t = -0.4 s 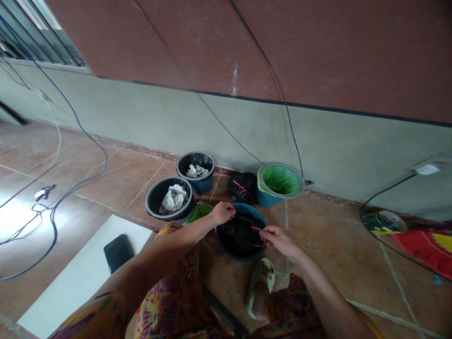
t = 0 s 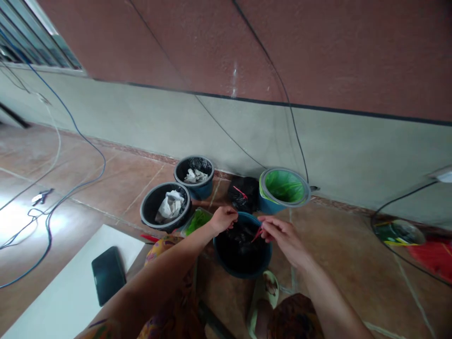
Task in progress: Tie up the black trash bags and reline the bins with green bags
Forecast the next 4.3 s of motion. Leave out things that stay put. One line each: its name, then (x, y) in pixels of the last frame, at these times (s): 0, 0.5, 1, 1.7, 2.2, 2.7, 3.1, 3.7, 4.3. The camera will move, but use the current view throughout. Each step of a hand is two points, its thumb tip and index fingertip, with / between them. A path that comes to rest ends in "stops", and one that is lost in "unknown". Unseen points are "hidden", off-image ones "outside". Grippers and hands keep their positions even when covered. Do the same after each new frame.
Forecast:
left hand: (238, 216)/(239, 218) (250, 218)/(250, 220) (245, 229)/(242, 214) (236, 239)/(239, 217) (252, 224)/(251, 233) (256, 238)/(255, 245) (261, 231)/(256, 245) (248, 234)/(256, 234) (252, 228)/(253, 229)
right hand: (263, 219)/(261, 224) (254, 226)/(257, 217) (259, 214)/(255, 222) (264, 215)/(264, 223) (269, 211)/(267, 218) (259, 220)/(254, 217) (264, 209)/(266, 206) (257, 229)/(252, 228) (250, 230)/(248, 230)

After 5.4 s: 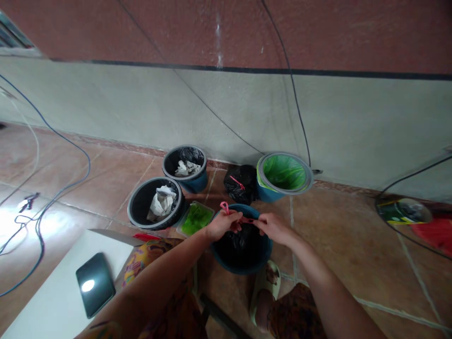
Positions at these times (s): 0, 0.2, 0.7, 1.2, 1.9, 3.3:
left hand: (244, 214)/(244, 223) (249, 225)/(247, 224) (247, 224)/(246, 228) (245, 227)/(245, 231) (240, 227)/(243, 228) (234, 225)/(236, 227)
right hand: (254, 222)/(259, 232) (248, 226)/(252, 234) (248, 213)/(243, 210) (246, 232)/(237, 225) (250, 233)/(249, 236) (257, 229)/(254, 231)

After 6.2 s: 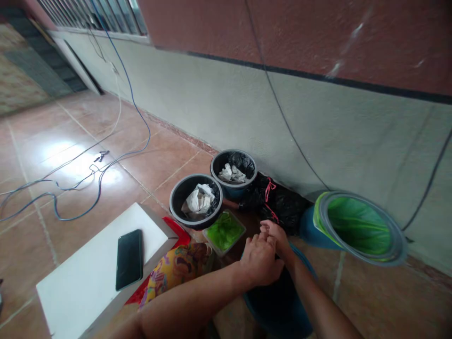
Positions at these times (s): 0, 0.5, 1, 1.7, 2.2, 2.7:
green trash bag: (225, 232) (225, 232) (226, 231) (224, 230) (199, 217) (209, 191)
left hand: (282, 262)/(276, 243) (247, 238)/(246, 227) (221, 221)/(222, 213) (217, 213)/(214, 219) (180, 196)/(183, 200) (156, 180)/(159, 183)

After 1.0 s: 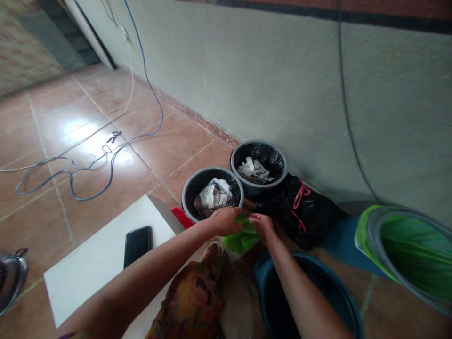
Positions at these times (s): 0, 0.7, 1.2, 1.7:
green trash bag: (242, 234) (238, 230) (215, 218) (231, 190)
left hand: (243, 229)/(244, 218) (238, 218)/(233, 224) (199, 199)/(201, 203) (170, 180)/(174, 183)
right hand: (247, 217)/(246, 217) (231, 232)/(233, 226) unknown

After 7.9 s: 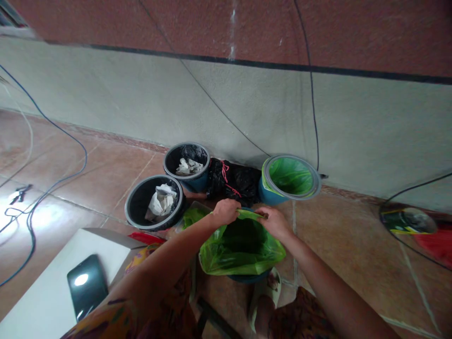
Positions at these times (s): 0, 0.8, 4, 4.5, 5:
left hand: (238, 213)/(239, 212) (224, 205)/(224, 206) (217, 267)/(216, 262) (222, 270)/(221, 269) (230, 287)/(226, 283)
right hand: (259, 219)/(253, 215) (274, 232)/(275, 235) unknown

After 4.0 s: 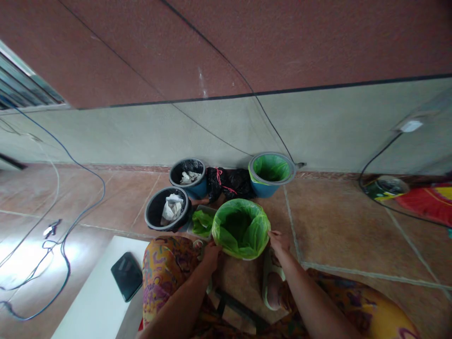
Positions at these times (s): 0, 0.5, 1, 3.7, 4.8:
left hand: (223, 247)/(222, 244) (228, 250)/(228, 250) (235, 259)/(232, 257) (237, 231)/(234, 223) (222, 220)/(222, 212)

